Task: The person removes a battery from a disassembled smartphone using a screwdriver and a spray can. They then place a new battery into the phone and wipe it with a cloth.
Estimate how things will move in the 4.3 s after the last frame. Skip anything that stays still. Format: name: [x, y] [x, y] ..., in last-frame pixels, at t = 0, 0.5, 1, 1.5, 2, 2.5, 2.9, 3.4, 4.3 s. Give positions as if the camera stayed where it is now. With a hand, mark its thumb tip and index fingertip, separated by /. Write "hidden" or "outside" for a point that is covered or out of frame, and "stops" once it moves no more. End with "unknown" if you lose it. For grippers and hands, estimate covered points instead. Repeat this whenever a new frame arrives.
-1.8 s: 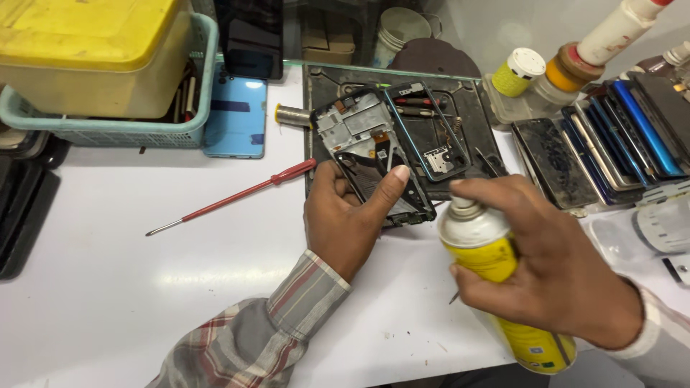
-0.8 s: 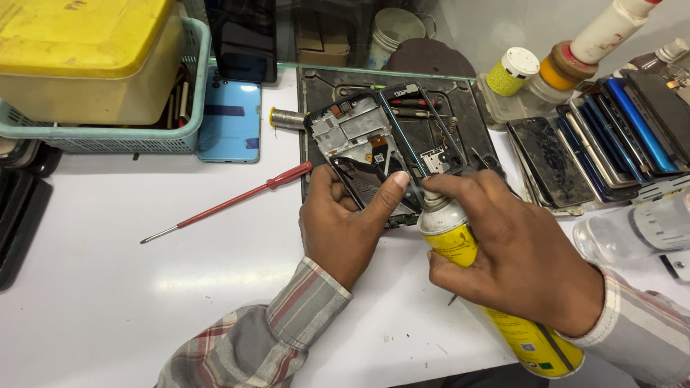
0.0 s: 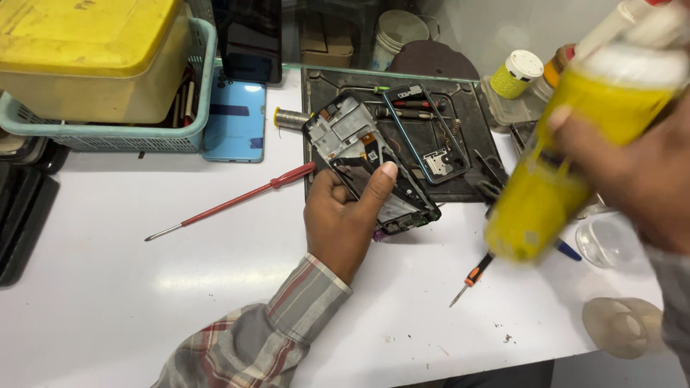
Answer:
yellow spray can: [577, 151] [537, 87] [512, 46] [509, 55] stops
disassembled smartphone chassis: [371, 164] [373, 163] [375, 167] [380, 167] [385, 165] [386, 180] [390, 179] [398, 173] [407, 174]
silver phone battery: [372, 194] [378, 193] [379, 196] [383, 197] [384, 191] [387, 201] [390, 201] [395, 196] [405, 200]
left hand: [387, 171]/[370, 174] [382, 173]/[369, 181] [384, 175]/[370, 184] [385, 173]/[375, 179] [408, 197]/[392, 182] [403, 215]/[396, 207] [409, 215]/[399, 209] [408, 200]/[404, 193] [395, 198]/[407, 193]

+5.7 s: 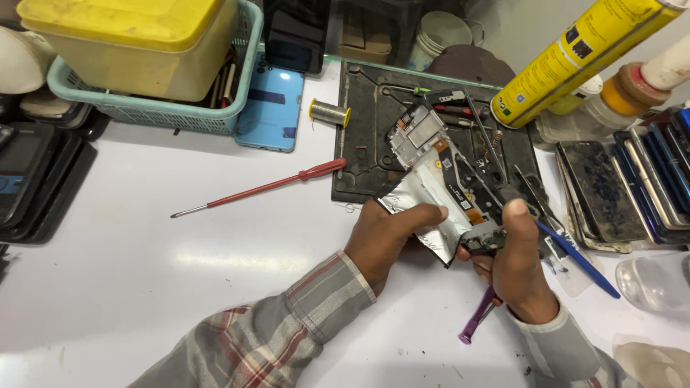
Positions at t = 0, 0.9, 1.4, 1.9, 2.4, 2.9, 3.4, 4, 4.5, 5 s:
disassembled smartphone chassis: [451, 175] [504, 161] [463, 172] [460, 181] [441, 190] stops
silver phone battery: [426, 213] [392, 181] [378, 173] [392, 180] [424, 216] [443, 247] [441, 249] [451, 243] [455, 252] [462, 239]
left hand: [436, 215]/[442, 203] [395, 181]/[382, 158] [375, 167]/[374, 157] [390, 176]/[368, 151] [422, 215]/[417, 175] [445, 253]/[444, 224] [447, 248]/[441, 227] [440, 266]/[432, 247] [442, 253]/[430, 252] [452, 257]/[448, 235]
right hand: [521, 203]/[457, 223] [566, 177]/[475, 189] [509, 171]/[444, 186] [502, 198]/[474, 217] [515, 228]/[507, 204] [453, 260]/[442, 253] [452, 259]/[447, 264] [462, 254]/[457, 261] [464, 261]/[457, 268] [475, 270]/[459, 270]

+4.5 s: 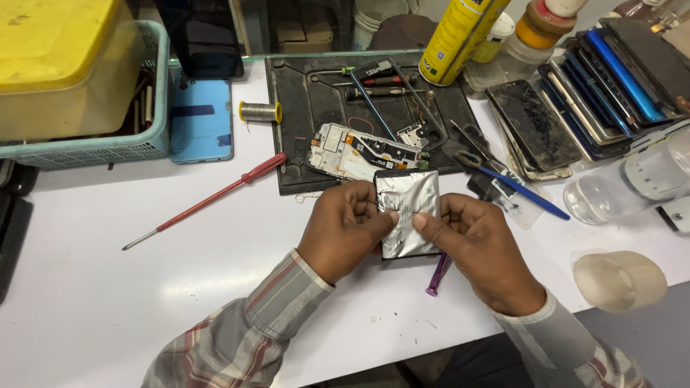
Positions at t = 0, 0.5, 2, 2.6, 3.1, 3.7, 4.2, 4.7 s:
silver phone battery: [409, 213] [411, 199] [383, 247] [376, 260] [374, 259] [369, 260] [364, 259] [379, 253]
left hand: [397, 217]/[386, 219] [403, 217]/[398, 199] [329, 161]/[336, 142] [344, 285]/[351, 261] [344, 293]/[352, 261] [357, 282]/[346, 249] [357, 285]/[339, 255] [356, 281]/[341, 251]
right hand: [418, 219]/[415, 227] [428, 225]/[417, 229] [428, 263]/[409, 237] [419, 282]/[385, 253] [409, 276]/[383, 252] [397, 270]/[364, 254] [364, 226]/[346, 196] [366, 217]/[350, 182]

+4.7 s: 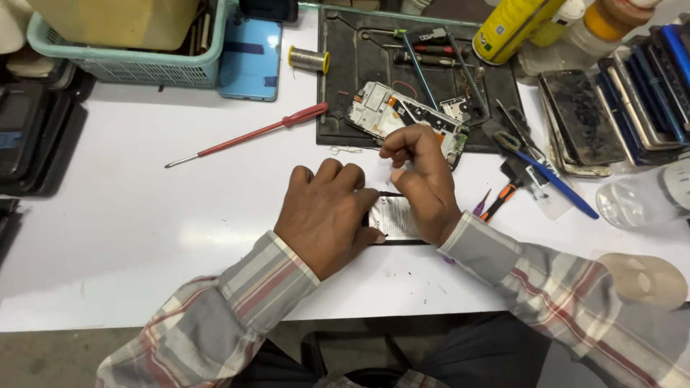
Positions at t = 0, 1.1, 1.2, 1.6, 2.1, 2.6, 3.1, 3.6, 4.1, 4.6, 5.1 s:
silver phone battery: [399, 218] [399, 216] [399, 216] [410, 193] [412, 209] [410, 218] [410, 221] [415, 215] [430, 217] [419, 200] [408, 210]
left hand: [372, 241]/[362, 211] [380, 249]/[382, 190] [379, 246]/[380, 198] [373, 169]/[350, 144] [393, 196]/[389, 199] [393, 207]/[386, 216] [402, 225]/[395, 221] [408, 225]/[402, 218] [416, 230]/[411, 220] [412, 235]/[406, 231] [410, 223]/[406, 220]
right hand: [394, 180]/[384, 144] [451, 243]/[455, 207] [437, 249]/[440, 209] [438, 206]/[424, 216] [442, 193]/[422, 181] [433, 187]/[416, 189] [419, 214]/[404, 216] [431, 232]/[418, 218] [436, 236]/[427, 220] [440, 217]/[425, 214] [427, 226]/[412, 224]

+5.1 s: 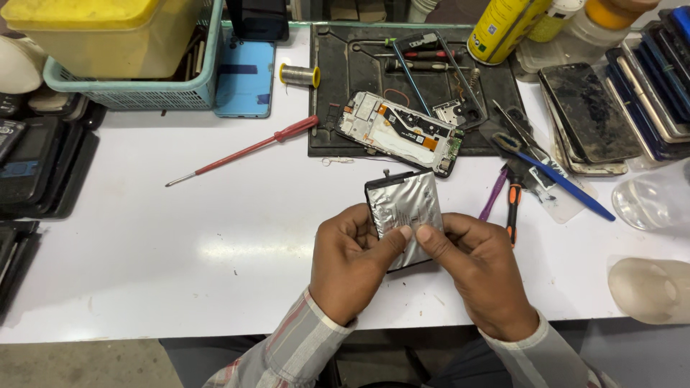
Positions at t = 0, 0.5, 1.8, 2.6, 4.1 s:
silver phone battery: [405, 219] [403, 220] [401, 233] [381, 240] [381, 240]
left hand: [407, 233]/[404, 229] [397, 218]/[392, 218] [373, 269]/[377, 194] [324, 253]/[316, 200] [333, 250]/[324, 200]
right hand: [427, 235]/[413, 233] [423, 232]/[413, 228] [432, 267]/[425, 212] [393, 143]/[399, 194] [438, 155]/[439, 187]

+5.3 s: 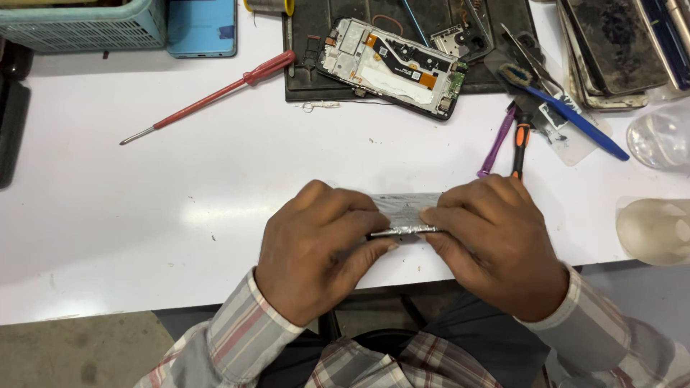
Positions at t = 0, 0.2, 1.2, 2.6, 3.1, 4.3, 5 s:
silver phone battery: [405, 219] [401, 218] [405, 221] [386, 221] stops
left hand: [387, 247]/[381, 227] [378, 256]/[376, 247] [385, 247]/[382, 192] [297, 137]/[291, 116] [263, 157]/[253, 144] [264, 151]/[250, 142] [265, 150]/[251, 141]
right hand: [431, 241]/[429, 217] [418, 258]/[421, 231] [421, 258]/[411, 205] [391, 197]/[429, 235] [402, 210]/[433, 241] [451, 148]/[455, 196] [446, 191]/[456, 234]

